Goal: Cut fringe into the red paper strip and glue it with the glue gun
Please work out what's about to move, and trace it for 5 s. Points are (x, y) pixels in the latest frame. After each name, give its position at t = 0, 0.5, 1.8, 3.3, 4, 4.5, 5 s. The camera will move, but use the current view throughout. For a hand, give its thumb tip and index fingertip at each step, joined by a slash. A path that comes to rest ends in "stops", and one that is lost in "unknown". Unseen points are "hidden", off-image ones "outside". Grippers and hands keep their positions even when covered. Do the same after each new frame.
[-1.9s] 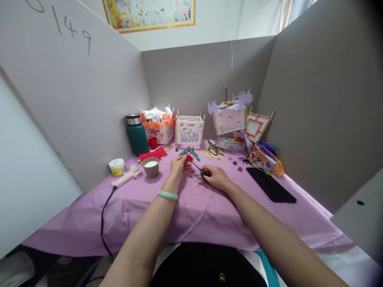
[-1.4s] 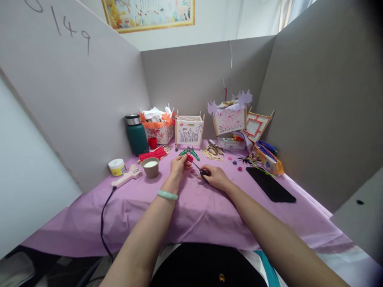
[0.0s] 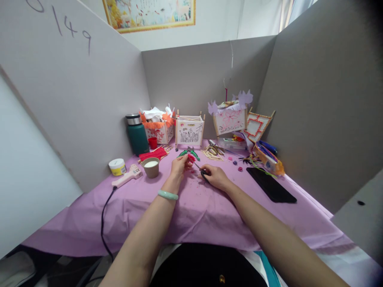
red paper strip with cutouts: (191, 159) (191, 159) (188, 158) (194, 162) (198, 164) (203, 168) (200, 161)
black-handled scissors: (202, 171) (202, 171) (201, 171) (208, 176) stops
left hand: (189, 154)/(191, 158) (189, 155)/(190, 158) (186, 153)/(186, 156) (189, 154)/(190, 155) (194, 155)/(192, 158) (202, 162)/(200, 166) (202, 164)/(198, 165)
right hand: (199, 177)/(200, 172) (199, 176)/(200, 171) (198, 178)/(200, 174) (205, 163)/(201, 162) (205, 165)/(204, 168) (206, 166)/(202, 167) (201, 170)/(197, 166)

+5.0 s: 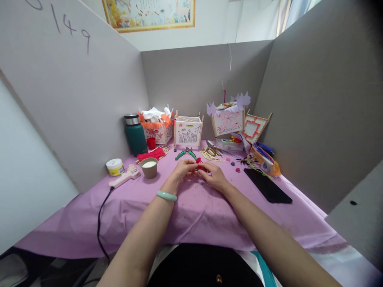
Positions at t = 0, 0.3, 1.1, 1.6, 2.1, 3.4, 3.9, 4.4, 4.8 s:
red paper strip with cutouts: (198, 162) (201, 165) (201, 169) (201, 169) (201, 169) (203, 167) (204, 166) (204, 168) (194, 170)
right hand: (199, 171)/(195, 167) (205, 163)/(201, 167) (202, 167)/(200, 169) (202, 166)/(199, 170) (202, 167)/(201, 170) (209, 162)/(208, 163) unknown

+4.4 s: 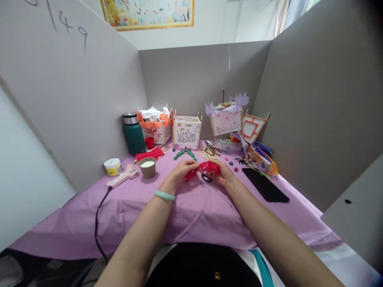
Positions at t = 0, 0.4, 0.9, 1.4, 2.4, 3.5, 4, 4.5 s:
red paper strip with cutouts: (203, 167) (192, 169) (192, 172) (191, 170) (184, 168) stops
black-handled scissors: (205, 176) (205, 176) (205, 176) (205, 176) (205, 172) (201, 169) stops
left hand: (201, 165)/(199, 167) (198, 163)/(196, 163) (200, 164)/(198, 165) (198, 163)/(195, 162) (188, 159)/(187, 158) (187, 158)/(186, 157) stops
right hand: (209, 161)/(210, 163) (203, 162)/(204, 166) (201, 166)/(201, 169) (201, 164)/(202, 169) (208, 176)/(208, 172) (200, 172)/(198, 170) stops

